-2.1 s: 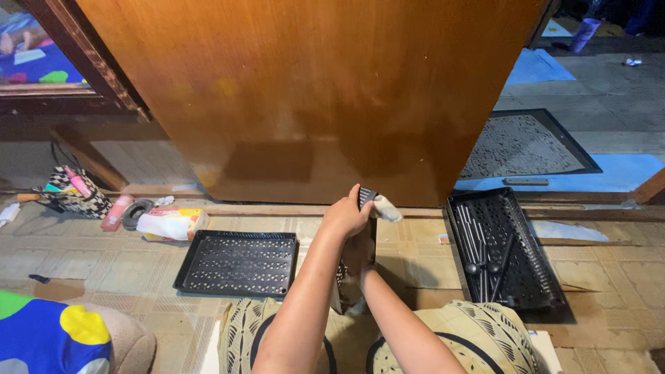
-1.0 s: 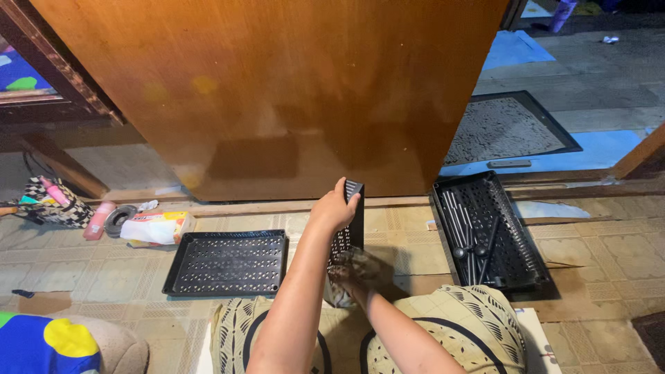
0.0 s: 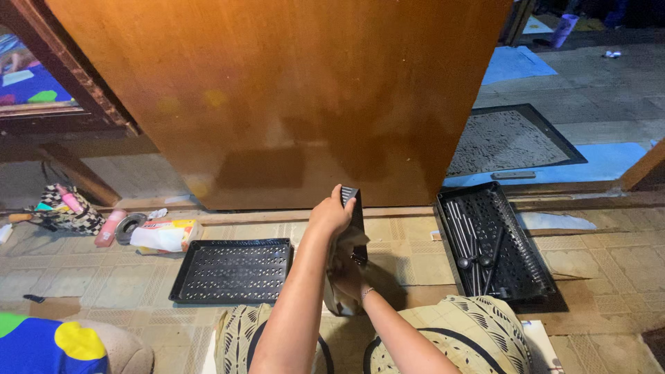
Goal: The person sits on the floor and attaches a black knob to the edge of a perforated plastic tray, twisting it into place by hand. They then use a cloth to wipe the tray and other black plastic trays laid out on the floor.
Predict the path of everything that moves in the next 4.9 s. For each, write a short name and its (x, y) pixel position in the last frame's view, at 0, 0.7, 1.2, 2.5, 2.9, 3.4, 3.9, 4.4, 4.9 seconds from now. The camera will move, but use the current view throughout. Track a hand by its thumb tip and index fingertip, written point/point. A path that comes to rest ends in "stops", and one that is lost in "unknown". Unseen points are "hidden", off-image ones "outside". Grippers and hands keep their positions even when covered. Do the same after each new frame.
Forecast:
black perforated plastic tray: (347, 245) (343, 255) (341, 253) (348, 246) (343, 255) (344, 257) (343, 257) (345, 255) (345, 263)
cream wiping cloth: (343, 268) (368, 217) (356, 244) (344, 286) (366, 250) (367, 192) (362, 184) (382, 221) (371, 211)
left hand: (354, 198)/(336, 181) (358, 201)/(339, 185) (356, 203)/(336, 184) (360, 203)/(341, 186) (354, 189)/(337, 183) (359, 193)/(334, 177) (365, 197)/(335, 180) (368, 219)/(350, 191) (357, 229)/(344, 207)
right hand: (324, 254)/(321, 246) (327, 223)/(329, 209) (331, 236)/(337, 223) (326, 250)/(316, 252) (372, 230)/(369, 232) (354, 222)/(357, 202) (341, 198)/(337, 193) (379, 180)/(386, 179) (363, 187)/(353, 185)

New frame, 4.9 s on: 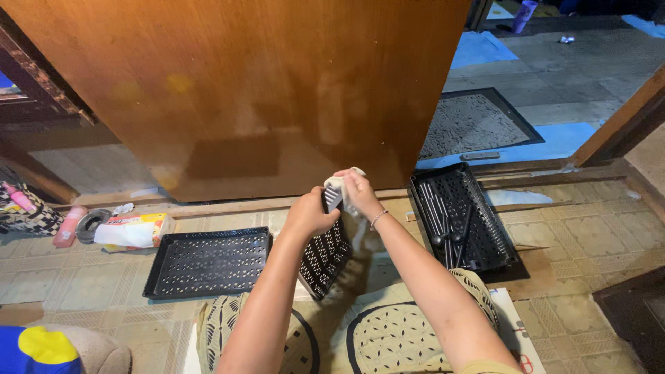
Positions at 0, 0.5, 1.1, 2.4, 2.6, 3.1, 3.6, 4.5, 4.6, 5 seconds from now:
black perforated plastic tray: (325, 247) (324, 248) (327, 246) (327, 244) (329, 233) (324, 230) (321, 236) (340, 216) (343, 224) (341, 231)
cream wiping cloth: (348, 195) (344, 154) (343, 176) (347, 181) (332, 177) (358, 202) (384, 212) (393, 167) (385, 171) (360, 179)
left hand: (335, 213)/(321, 193) (330, 217)/(318, 194) (337, 214)/(321, 192) (332, 216)/(320, 193) (327, 213)/(315, 192) (316, 217)/(305, 199) (286, 229)/(277, 215) (298, 242)/(279, 212) (319, 236)/(297, 202) (315, 211)/(314, 193)
right hand: (339, 171)/(329, 170) (343, 153)/(354, 122) (335, 177)/(337, 165) (341, 180)/(339, 168) (335, 196)/(327, 179) (352, 207)/(358, 183) (376, 210)/(380, 195) (385, 180)/(392, 159) (374, 191)/(374, 168) (351, 192)/(347, 187)

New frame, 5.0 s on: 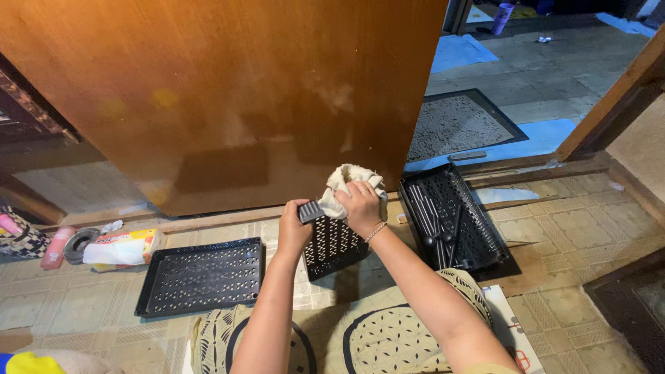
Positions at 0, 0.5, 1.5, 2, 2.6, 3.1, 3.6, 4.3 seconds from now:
black perforated plastic tray: (335, 237) (336, 231) (333, 241) (333, 232) (328, 226) (333, 217) (335, 220) (312, 234)
black perforated plastic tray: (202, 277) (202, 277) (202, 277) (202, 277) (202, 277) (205, 277) (209, 270) (210, 248)
cream wiping cloth: (350, 185) (369, 183) (371, 206) (401, 221) (386, 259) (382, 264) (383, 265) (369, 267)
left hand: (308, 218)/(306, 201) (301, 227)/(299, 206) (310, 229)/(295, 227) (283, 225)/(279, 229) (250, 229)/(261, 237) (240, 268)/(242, 281) (248, 274)/(251, 283) (240, 242)/(246, 245)
right hand: (342, 198)/(338, 194) (361, 187)/(375, 166) (364, 216)/(372, 190) (383, 202)/(393, 205) (380, 223)/(380, 223) (380, 226)/(384, 228) (385, 230)/(389, 229) (355, 236)/(359, 237)

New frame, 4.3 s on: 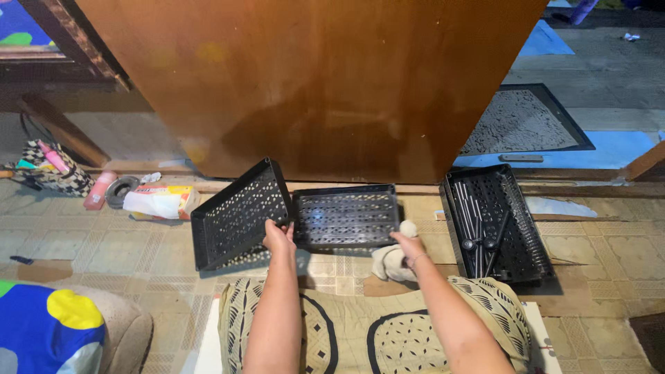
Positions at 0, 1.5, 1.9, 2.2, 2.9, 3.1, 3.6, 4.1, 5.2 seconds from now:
black perforated plastic tray: (345, 217) (267, 220) stops
black perforated plastic tray: (242, 215) (354, 207) (397, 223) (398, 224) (373, 216) (375, 210) (380, 211) (388, 219) (365, 218)
cream wiping cloth: (394, 259) (414, 212) (428, 229) (422, 211) (395, 159) (400, 149) (412, 154) (423, 219) (391, 209)
left hand: (270, 213)/(274, 216) (346, 226)/(348, 234) (390, 249)/(356, 217) (387, 233)/(377, 210) (373, 201)/(361, 179) (378, 200)/(364, 178) (377, 203)/(363, 179) (364, 211)/(353, 184) (380, 206)/(363, 175)
right hand: (385, 225)/(388, 226) (396, 180)/(417, 172) (422, 174)/(443, 166) (412, 167)/(439, 160) (369, 169)/(370, 161) (395, 153)/(395, 148) (389, 164)/(391, 156) (414, 151)/(408, 155) (374, 174)/(374, 176)

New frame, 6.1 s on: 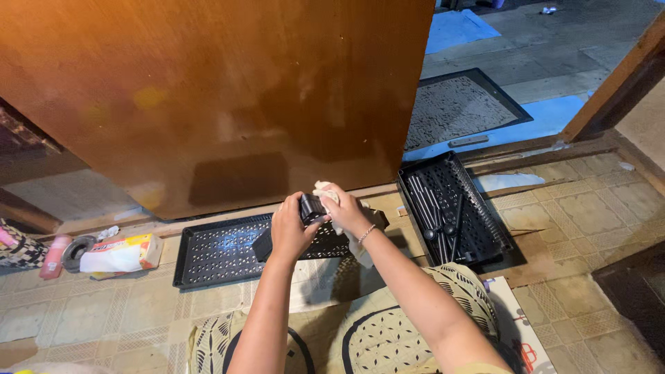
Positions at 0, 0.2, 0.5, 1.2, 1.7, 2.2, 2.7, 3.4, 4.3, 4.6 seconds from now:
black perforated plastic tray: (320, 233) (314, 234) (321, 235) (345, 229) (340, 246) (349, 233) (342, 236) (334, 223) (340, 237) (338, 235)
cream wiping cloth: (345, 216) (366, 247) (375, 240) (391, 192) (367, 198) (383, 206) (385, 197) (360, 206) (395, 239) (392, 238)
left hand: (328, 218)/(301, 195) (316, 219)/(288, 200) (305, 221)/(280, 207) (315, 232)/(298, 215) (343, 220)/(328, 200) (344, 222)/(324, 209) (334, 223)/(317, 211) (313, 226)/(290, 196) (320, 235)/(291, 222) (315, 232)/(289, 226)
right hand: (321, 196)/(320, 188) (340, 197)/(337, 189) (378, 196)/(374, 198) (342, 172)/(345, 168) (303, 192)/(312, 185) (362, 170)/(371, 167) (333, 189)/(341, 182) (332, 168)/(333, 174) (390, 184)/(390, 187) (406, 185)/(393, 186)

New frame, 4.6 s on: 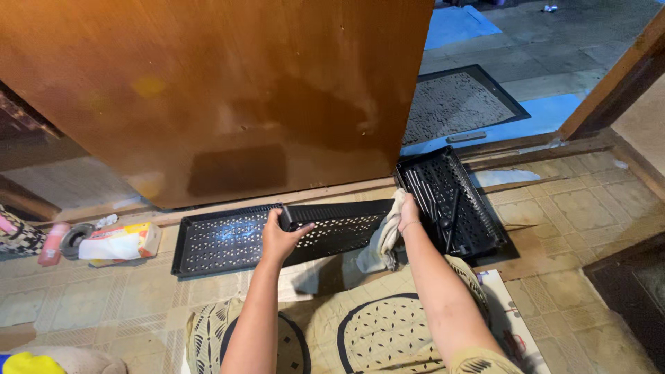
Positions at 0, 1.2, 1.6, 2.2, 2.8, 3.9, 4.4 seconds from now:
black perforated plastic tray: (335, 228) (328, 233) (325, 229) (324, 233) (334, 224) (337, 223) (317, 217)
cream wiping cloth: (389, 231) (363, 224) (348, 210) (343, 194) (366, 215) (368, 217) (367, 189)
left hand: (312, 224)/(287, 217) (291, 192)/(291, 202) (288, 185)/(288, 198) (292, 195)/(290, 202) (303, 188)/(300, 204) (315, 190)/(309, 198) (332, 197)/(321, 204)
right hand: (403, 179)/(390, 180) (358, 183)/(359, 183) (334, 192)/(331, 187) (326, 200)/(327, 182) (369, 194)/(370, 196) (369, 185)/(380, 180) (364, 163)/(363, 165)

